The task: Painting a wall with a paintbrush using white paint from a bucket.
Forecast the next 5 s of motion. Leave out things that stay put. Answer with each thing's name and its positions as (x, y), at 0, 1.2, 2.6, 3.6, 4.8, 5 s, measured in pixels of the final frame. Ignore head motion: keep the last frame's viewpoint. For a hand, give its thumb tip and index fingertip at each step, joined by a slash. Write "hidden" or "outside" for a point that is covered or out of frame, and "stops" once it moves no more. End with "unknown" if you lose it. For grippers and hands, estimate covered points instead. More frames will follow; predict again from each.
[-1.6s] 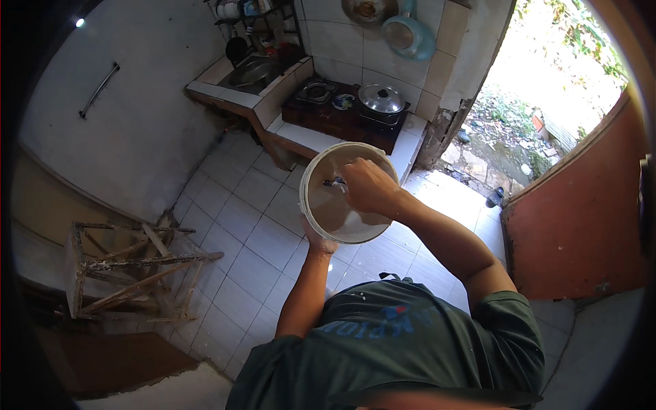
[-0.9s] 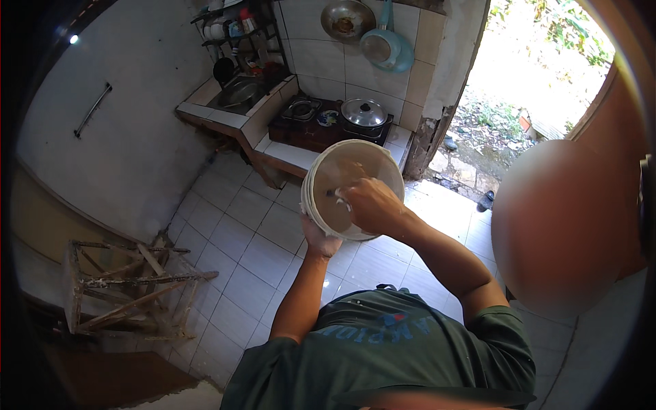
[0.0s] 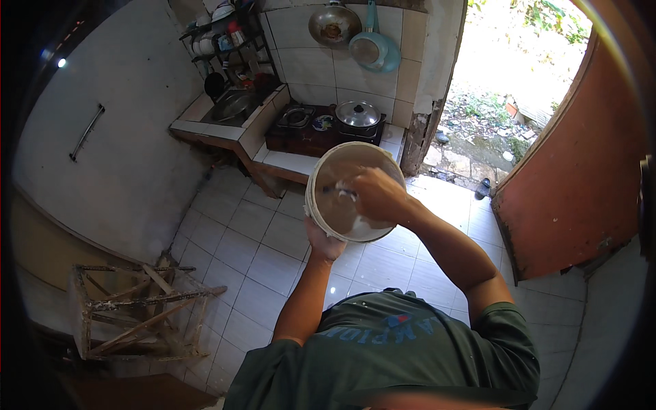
white plastic paint bucket: (355, 192) (355, 202) (309, 214) (269, 287) (203, 359) (201, 370)
blue-handled paintbrush: (337, 189) (336, 216) (324, 238) (243, 291) (180, 369) (179, 380)
left hand: (312, 206)/(334, 191) (312, 218)/(333, 204) (279, 237)/(292, 217) (247, 326)/(244, 301) (206, 397)/(196, 376) (207, 405)/(197, 386)
right hand: (361, 199)/(347, 191) (364, 219)/(343, 215) (342, 225)/(331, 226) (253, 286)/(242, 282) (185, 362)/(183, 361) (182, 371)/(180, 372)

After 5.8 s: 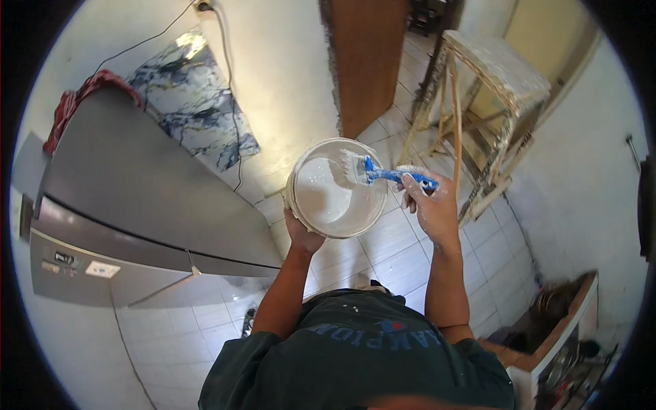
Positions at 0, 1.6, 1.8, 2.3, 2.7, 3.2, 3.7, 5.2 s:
white plastic paint bucket: (336, 189) (267, 138) (272, 144) (261, 165) (247, 159) (242, 160) (236, 167) (243, 160)
blue-handled paintbrush: (383, 174) (290, 125) (288, 106) (310, 112) (303, 122) (277, 100) (285, 125) (317, 124)
left hand: (288, 200)/(314, 186) (242, 156)/(257, 142) (247, 158)/(264, 147) (241, 178)/(258, 171) (236, 169)/(249, 160) (229, 170)/(244, 161) (222, 176)/(237, 167) (229, 169)/(245, 163)
right hand: (402, 178)/(398, 174) (297, 123)/(297, 128) (297, 106)/(295, 113) (308, 115)/(306, 121) (303, 125)/(301, 132) (284, 104)/(282, 111) (287, 129)/(285, 135) (313, 127)/(313, 132)

